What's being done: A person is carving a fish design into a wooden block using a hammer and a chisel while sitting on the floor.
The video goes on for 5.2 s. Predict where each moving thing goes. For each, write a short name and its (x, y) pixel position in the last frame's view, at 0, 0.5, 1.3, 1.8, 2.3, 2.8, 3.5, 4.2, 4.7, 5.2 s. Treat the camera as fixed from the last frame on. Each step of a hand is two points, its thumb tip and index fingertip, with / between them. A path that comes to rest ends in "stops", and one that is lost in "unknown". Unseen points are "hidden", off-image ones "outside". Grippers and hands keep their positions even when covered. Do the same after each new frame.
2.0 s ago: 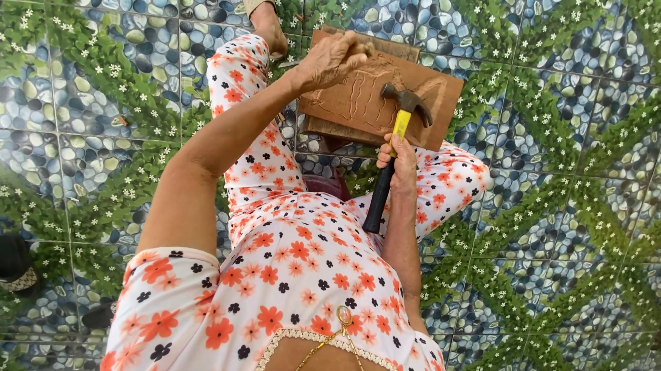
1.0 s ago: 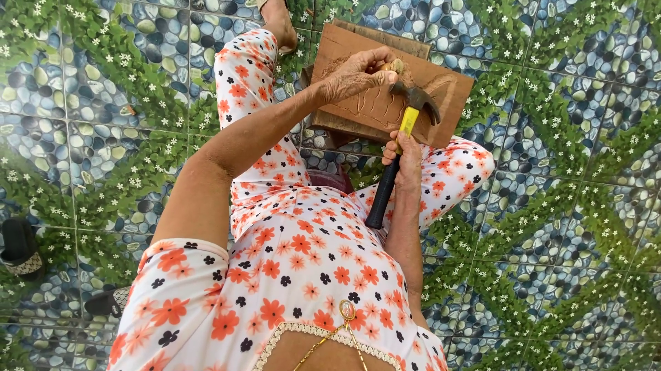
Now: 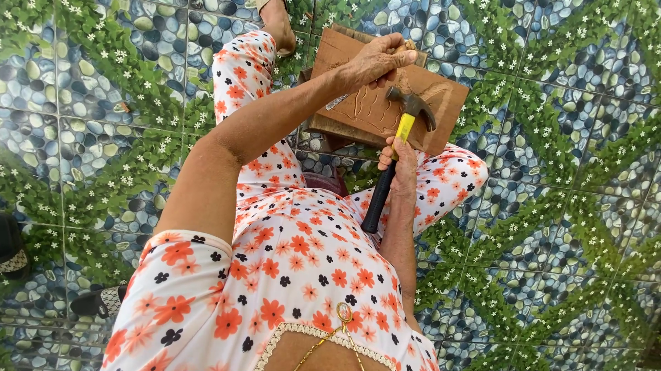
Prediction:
claw hammer with yellow and black handle: (399, 142) (399, 143) (397, 143) (397, 143) (398, 143) (399, 143) (398, 143) (435, 134) (432, 141) (444, 144)
chisel with wooden handle: (374, 72) (397, 69) (384, 74) (384, 74) (385, 78) (385, 80) (385, 78) (384, 78) (384, 81) (385, 73)
left hand: (416, 54)/(402, 58) (418, 58)/(417, 65) (404, 66)/(396, 80) (405, 67)/(396, 81) (405, 73)/(397, 86) (406, 76)/(399, 88) (406, 73)/(400, 85) (401, 75)/(398, 86) (402, 79)/(398, 90) (404, 69)/(399, 82)
right hand: (397, 138)/(389, 140) (396, 138)/(388, 142) (395, 138)/(387, 141) (395, 138)/(387, 141) (397, 138)/(388, 141) (398, 139)/(390, 142) (395, 138)/(390, 141) (437, 121)/(428, 126) (433, 128)/(428, 132) (444, 134)/(439, 136)

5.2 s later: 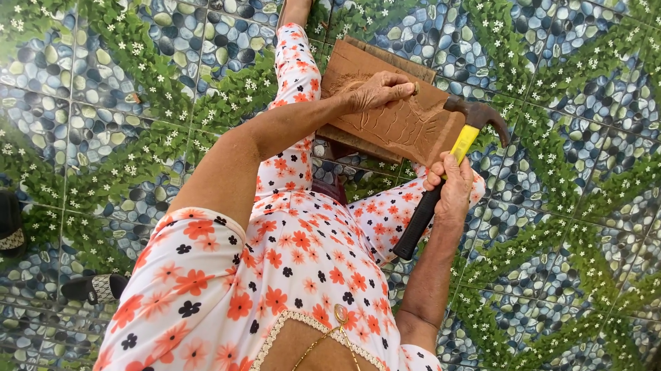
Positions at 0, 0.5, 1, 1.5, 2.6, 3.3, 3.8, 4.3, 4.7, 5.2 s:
claw hammer with yellow and black handle: (448, 165) (447, 163) (456, 158) (462, 153) (452, 155) (502, 149) (501, 152) (484, 151) (480, 154) (468, 152)
left hand: (415, 88)/(409, 100) (415, 89)/(409, 101) (414, 92)/(408, 102) (414, 95)/(405, 106) (414, 95)/(403, 106) (414, 94)/(402, 106) (413, 94)/(401, 106) (412, 95)/(400, 108) (409, 95)/(397, 107) (410, 81)/(402, 96)
right hand: (449, 154)/(445, 156) (447, 153)/(442, 154) (454, 146)/(450, 147) (456, 142)/(454, 145) (449, 144)/(448, 150) (494, 135)/(492, 143) (495, 138)/(494, 145) (476, 138)/(476, 145) (476, 142)/(475, 148) (466, 139)/(466, 142)

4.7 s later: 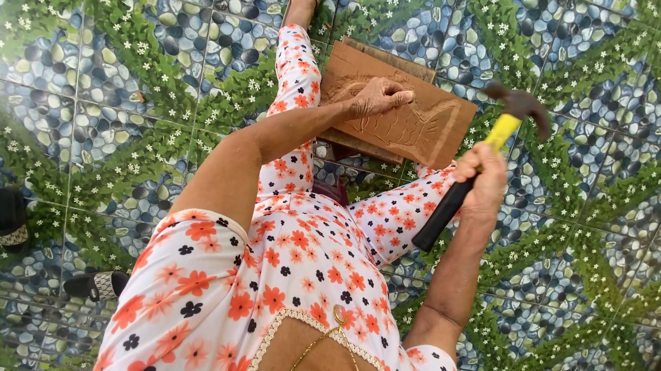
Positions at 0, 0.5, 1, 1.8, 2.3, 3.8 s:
claw hammer with yellow and black handle: (483, 158) (471, 155) (490, 153) (488, 168) (500, 222) (466, 264)
chisel with wooden handle: (391, 97) (391, 85) (299, 107) (294, 149) (288, 156) (376, 145)
wooden block with carved fish: (395, 108) (395, 108) (395, 108) (404, 121) (423, 159) (450, 159)
left hand: (413, 97)/(401, 109) (414, 82)/(406, 97) (332, 137)/(327, 125) (329, 168)/(339, 124) (318, 178)/(328, 141) (393, 148)/(381, 154)
right hand: (479, 145)/(478, 151) (469, 142)/(469, 145) (481, 140)/(490, 141) (470, 158)/(489, 154) (488, 208)/(504, 210) (470, 253)/(478, 255)

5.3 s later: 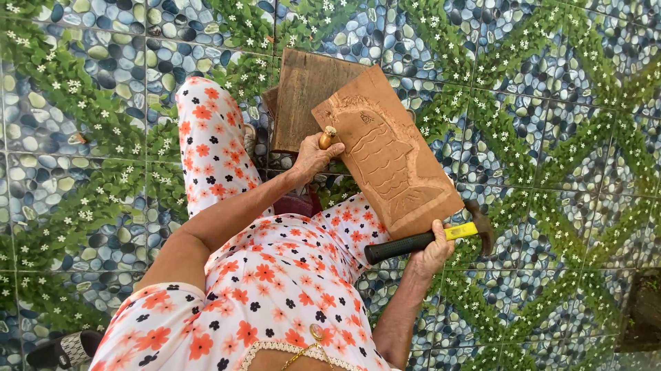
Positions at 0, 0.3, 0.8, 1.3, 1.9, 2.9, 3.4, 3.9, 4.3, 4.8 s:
claw hammer with yellow and black handle: (438, 236) (438, 235) (439, 234) (441, 231) (461, 238) (407, 215) stops
chisel with wooden handle: (324, 141) (325, 146) (321, 151) (319, 129) (342, 79) (360, 112) (360, 110) (357, 115) (353, 109) (350, 103)
left hand: (348, 146)/(340, 145) (346, 151)/(338, 156) (339, 156)/(332, 154) (341, 137)/(335, 127) (361, 91)/(355, 86) (375, 129)/(360, 123) (376, 132)/(355, 121) (371, 134)/(354, 127) (371, 128)/(351, 120) (374, 117)/(347, 107)
right hand: (436, 221)/(446, 225) (438, 219)/(448, 224) (436, 220)/(446, 224) (436, 219)/(445, 222) (459, 226)/(470, 226) (397, 209)/(397, 208) (395, 210)/(395, 209) (394, 210)/(395, 210) (393, 205)/(393, 204) (394, 210)/(394, 208)

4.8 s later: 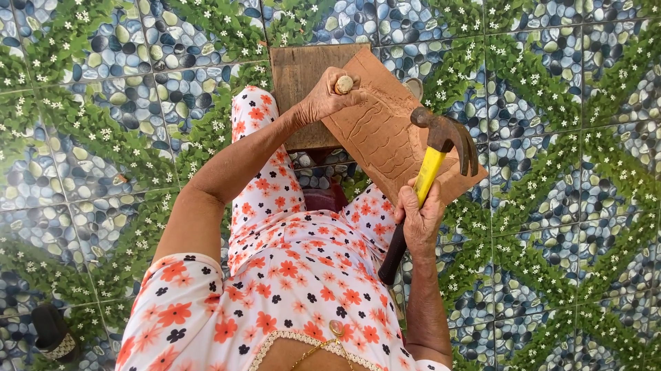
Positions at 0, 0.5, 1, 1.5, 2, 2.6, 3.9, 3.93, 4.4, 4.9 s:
claw hammer with yellow and black handle: (420, 189) (419, 190) (421, 190) (421, 190) (418, 189) (402, 178) (408, 187) (415, 190) (417, 186) (431, 196)
chisel with wooden handle: (341, 88) (341, 89) (342, 92) (345, 94) (354, 99) (356, 109) (358, 114) stops
left hand: (369, 96)/(340, 93) (368, 99)/(347, 101) (371, 100)/(349, 103) (371, 103)/(352, 104) (378, 109)/(362, 107) (384, 120)/(380, 112) (392, 128)/(378, 123) (391, 127)/(378, 123) stops
right hand: (407, 188)/(408, 185) (405, 186)/(406, 186) (406, 187)/(407, 187) (407, 188)/(408, 187) (405, 186)/(405, 186) (395, 175)/(393, 174) (402, 188)/(399, 206) (405, 190)/(403, 213) (411, 183)/(406, 207) (422, 194)/(419, 196)

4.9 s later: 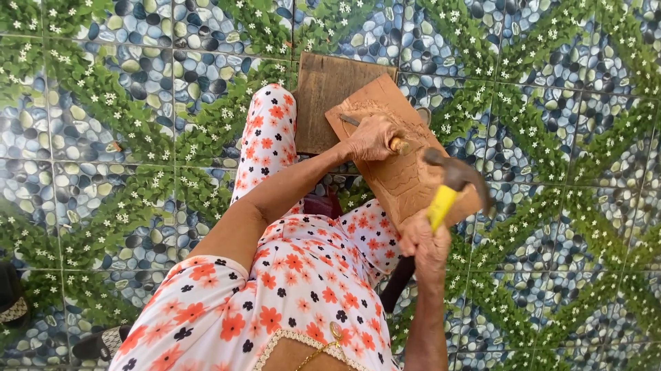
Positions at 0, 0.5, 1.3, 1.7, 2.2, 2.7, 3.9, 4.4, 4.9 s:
claw hammer with yellow and black handle: (432, 222) (458, 232) (473, 247) (451, 234) (408, 199) (425, 205) (476, 223) (469, 222) (481, 227)
chisel with wooden handle: (375, 133) (372, 129) (372, 130) (367, 128) (369, 118) (372, 117) (364, 122) (364, 122) (370, 141)
left hand: (398, 149)/(392, 146) (397, 146)/(392, 141) (392, 143)/(391, 143) (397, 142)/(386, 140) (396, 137)/(392, 128) (398, 129)/(388, 125) (385, 137)/(388, 131) (385, 140)/(385, 132) (397, 161)/(390, 153)
right hand: (424, 217)/(420, 219) (456, 217)/(456, 224) (472, 232)/(474, 236) (451, 229)/(450, 218) (402, 202)/(402, 198) (423, 205)/(421, 191) (459, 204)/(475, 211) (452, 206)/(466, 212) (464, 212)/(476, 217)

